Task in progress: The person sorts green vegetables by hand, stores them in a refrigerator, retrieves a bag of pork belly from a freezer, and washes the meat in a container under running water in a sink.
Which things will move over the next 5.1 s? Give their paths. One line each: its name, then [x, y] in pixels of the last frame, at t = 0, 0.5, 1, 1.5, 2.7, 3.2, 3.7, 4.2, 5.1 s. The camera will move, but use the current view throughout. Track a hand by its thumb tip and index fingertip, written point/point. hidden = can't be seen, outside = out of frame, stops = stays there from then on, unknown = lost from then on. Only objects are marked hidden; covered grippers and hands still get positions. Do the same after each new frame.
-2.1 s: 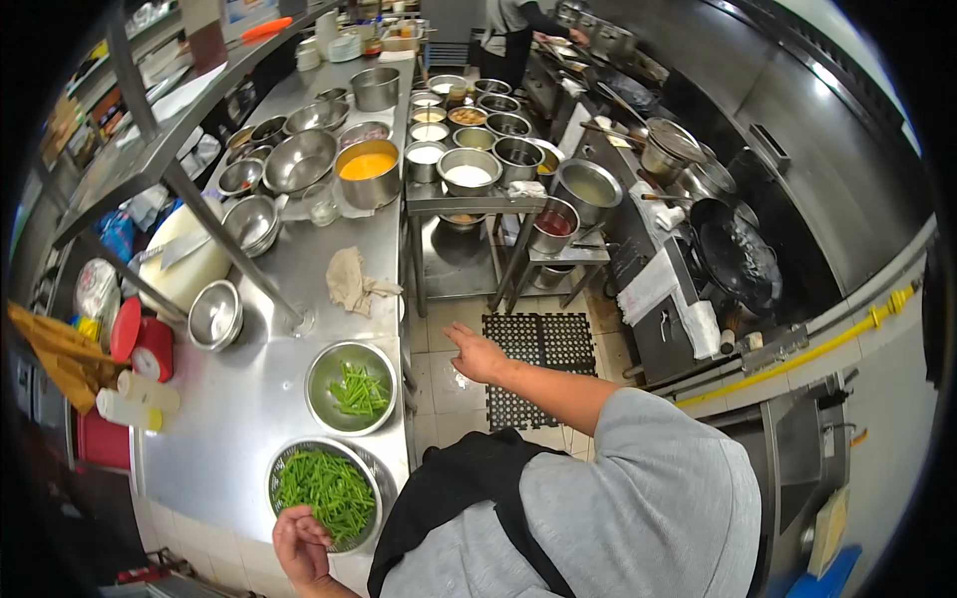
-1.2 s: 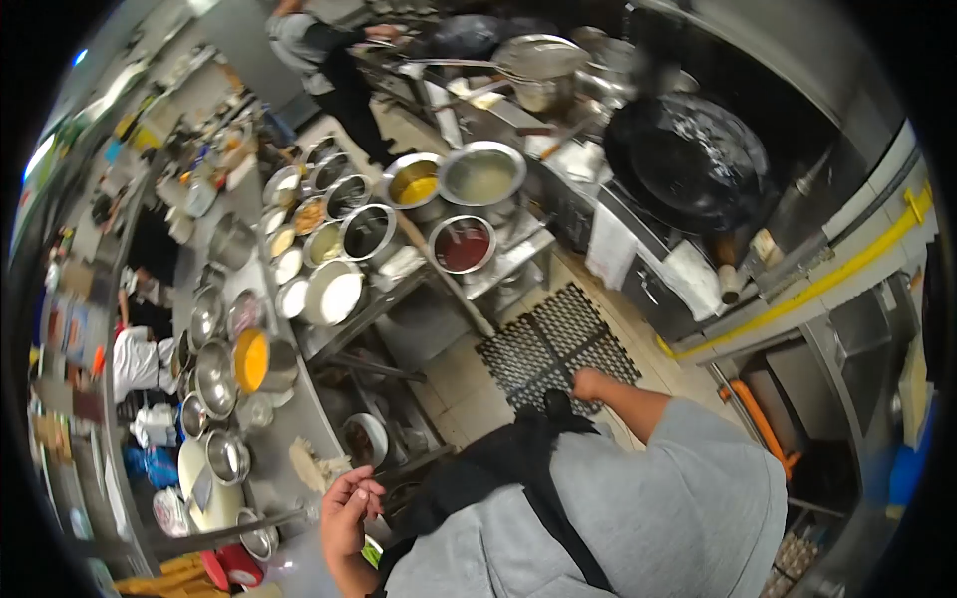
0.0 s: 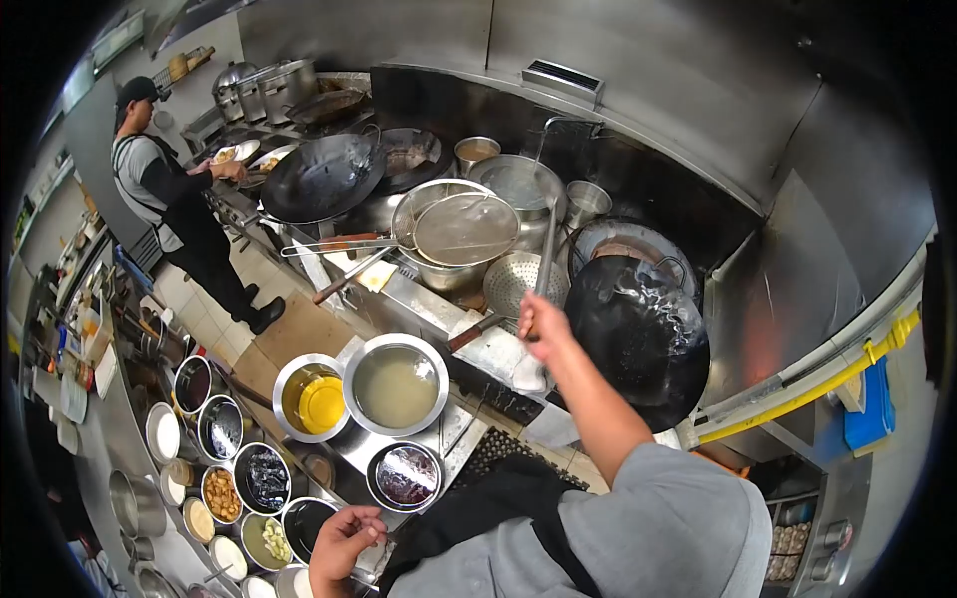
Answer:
steel ladle with wooden handle: [547, 251] [588, 134] [552, 247] [512, 322] hidden hidden hidden hidden hidden
left hand: [377, 532]/[376, 513] [444, 518]/[439, 506] [466, 586]/[458, 568] outside unknown
right hand: [527, 291]/[526, 302] [584, 162]/[587, 171] [506, 296]/[529, 286] [467, 384]/[483, 369] outside outside outside outside unknown

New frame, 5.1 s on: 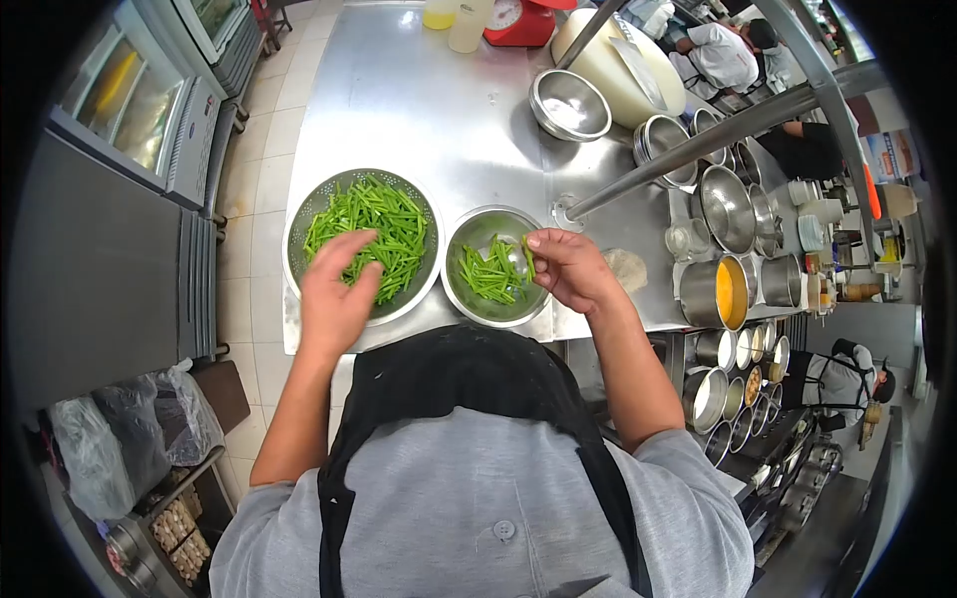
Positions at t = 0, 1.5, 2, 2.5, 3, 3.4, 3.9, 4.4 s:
single green stem: hidden [484, 175] [407, 191] [402, 217] [430, 223] [447, 239] stops
left hand: [374, 267]/[368, 232] [451, 215]/[449, 206] [403, 205]/[404, 202] [391, 219]/[394, 219] [417, 241]/[414, 240] [433, 255]/[428, 253] stops
right hand: [530, 238]/[529, 245] [485, 180]/[489, 187] [471, 147]/[468, 144] [468, 165]/[466, 165] [499, 239]/[501, 229] [499, 260]/[493, 255] [492, 263]/[493, 264] [490, 259]/[492, 262]

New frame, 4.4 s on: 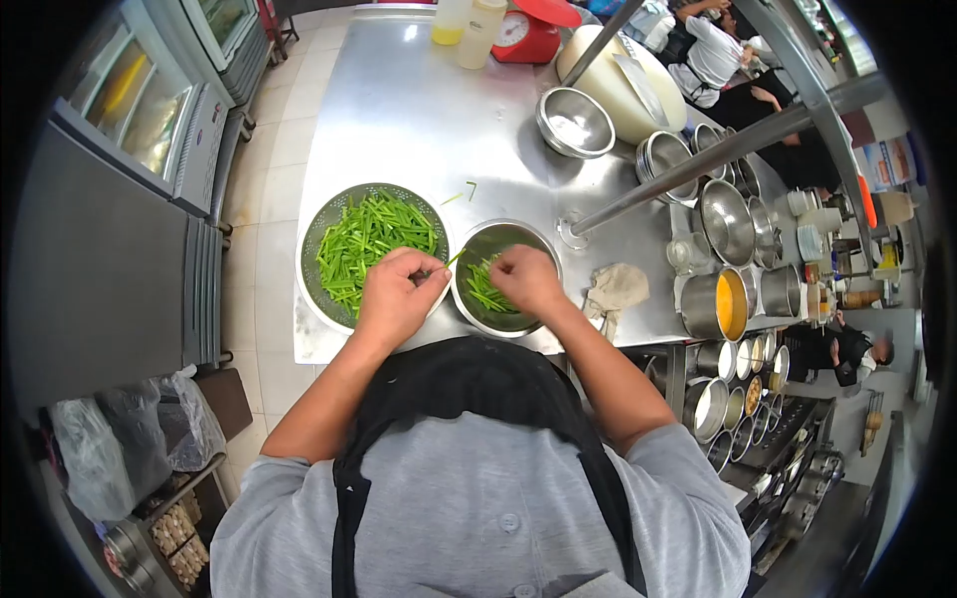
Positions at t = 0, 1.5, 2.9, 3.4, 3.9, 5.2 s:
left hand: [444, 275]/[438, 273] [403, 301]/[409, 226] [381, 288]/[371, 236] [356, 261]/[351, 238] [357, 260]/[352, 235] [358, 248]/[356, 229]
right hand: [498, 273]/[500, 276] [536, 262]/[543, 250] [556, 262]/[566, 260] [558, 271]/[566, 259] [515, 276]/[517, 261] [544, 277]/[546, 265]

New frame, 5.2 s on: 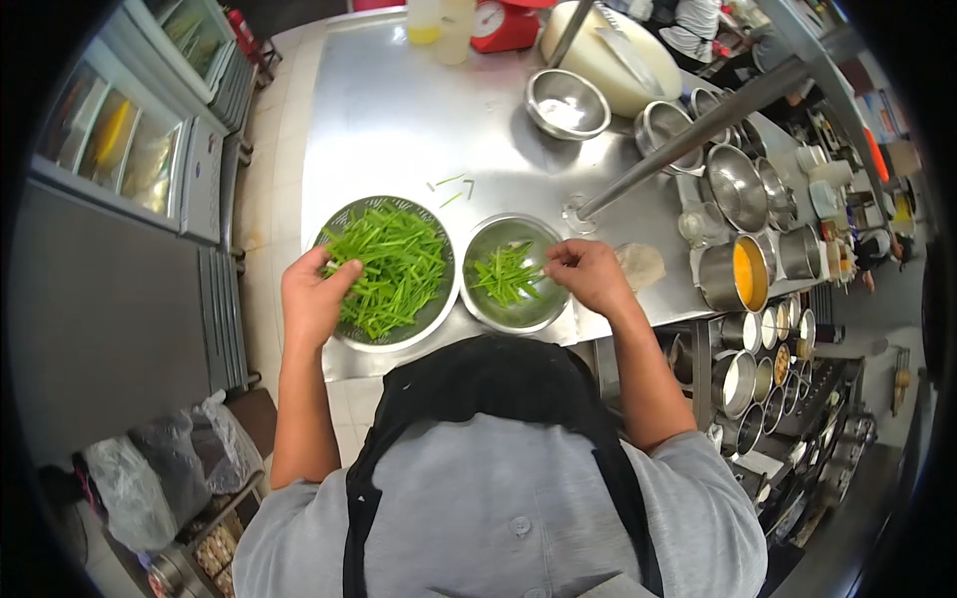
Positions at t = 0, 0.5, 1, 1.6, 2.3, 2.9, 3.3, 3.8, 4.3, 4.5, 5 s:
handful of cut green stems: [353, 251] [522, 248] [526, 255] hidden hidden hidden hidden hidden hidden hidden hidden
handful of cut green stems: hidden hidden hidden hidden hidden hidden [362, 239] [339, 227] [350, 230] [355, 231] [489, 236]
left hand: [357, 265]/[353, 247] [510, 263]/[515, 246] [510, 268]/[515, 245] [494, 288]/[514, 259] [404, 283]/[410, 241] [389, 279]/[391, 235] [370, 261]/[367, 228] [354, 244]/[351, 221] [362, 241]/[359, 223] [366, 241]/[365, 224] [489, 240]/[490, 218]
right hand: [550, 269]/[552, 256] [554, 256]/[548, 229] [555, 257]/[549, 246] [549, 268]/[552, 261] [541, 273]/[542, 264] [537, 277]/[539, 266] [539, 279]/[542, 268] [534, 279]/[537, 269] [509, 273]/[508, 248] [498, 274]/[496, 246] [505, 277]/[515, 209]

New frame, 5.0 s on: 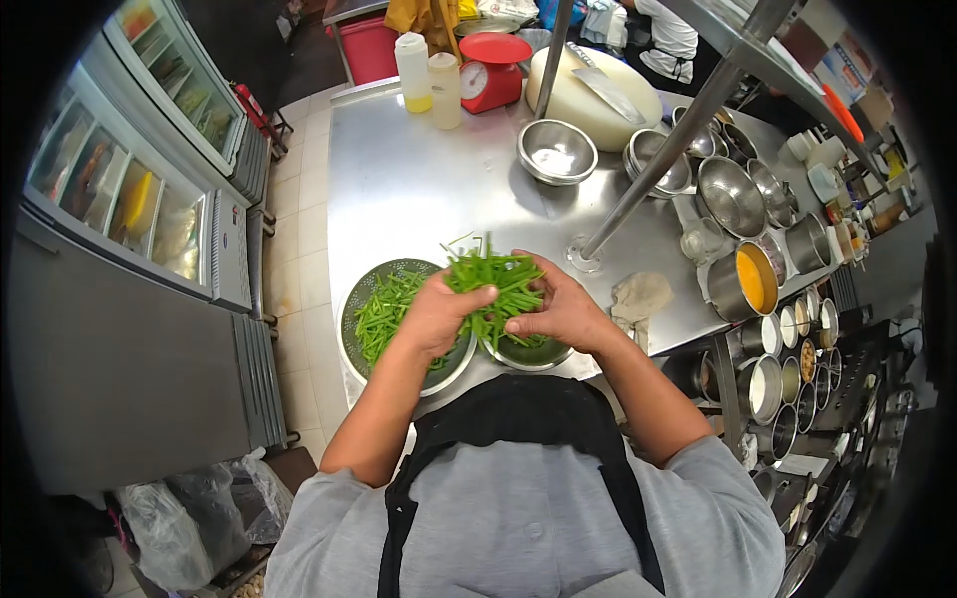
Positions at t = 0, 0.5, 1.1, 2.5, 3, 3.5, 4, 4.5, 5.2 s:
handful of cut green stems: [493, 286] [540, 294] [540, 290] hidden hidden hidden hidden hidden hidden
handful of cut green stems: hidden hidden hidden hidden [396, 316] [401, 311] [385, 305] [415, 284] [540, 292]
left hand: [493, 289]/[492, 270] [542, 305]/[542, 284] [523, 298]/[523, 273] [424, 350]/[409, 302] [400, 335]/[389, 306] [410, 324]/[401, 299] [382, 318]/[380, 297] [420, 296]/[421, 275] [518, 297]/[534, 276]
right hand: [511, 320]/[515, 259] [557, 302]/[559, 284] [578, 297]/[567, 280] [563, 313]/[565, 293] [558, 309]/[559, 290] [561, 313]/[563, 295] [563, 313]/[563, 294] [571, 315]/[572, 300] [571, 303]/[568, 292]

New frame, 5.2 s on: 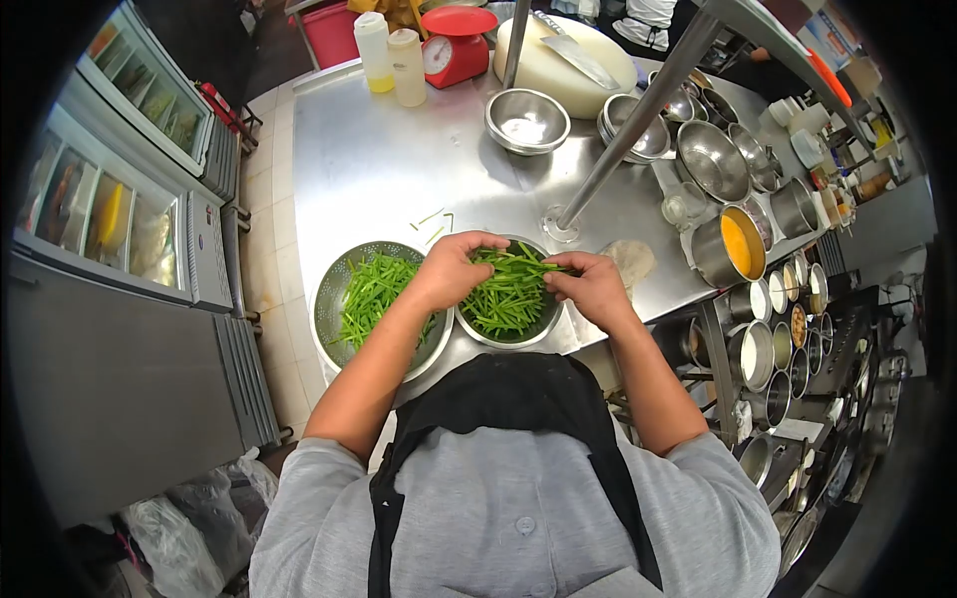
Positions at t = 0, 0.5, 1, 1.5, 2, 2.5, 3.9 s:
left hand: [491, 274]/[507, 250] [487, 278]/[505, 252] [420, 291]/[421, 263] [388, 324]/[379, 291] [362, 331]/[351, 298] stops
right hand: [548, 276]/[545, 265] [551, 281]/[546, 263] [547, 297]/[541, 283] [526, 260]/[524, 245] [510, 237]/[515, 230] [505, 237]/[507, 236] [521, 248]/[525, 244]

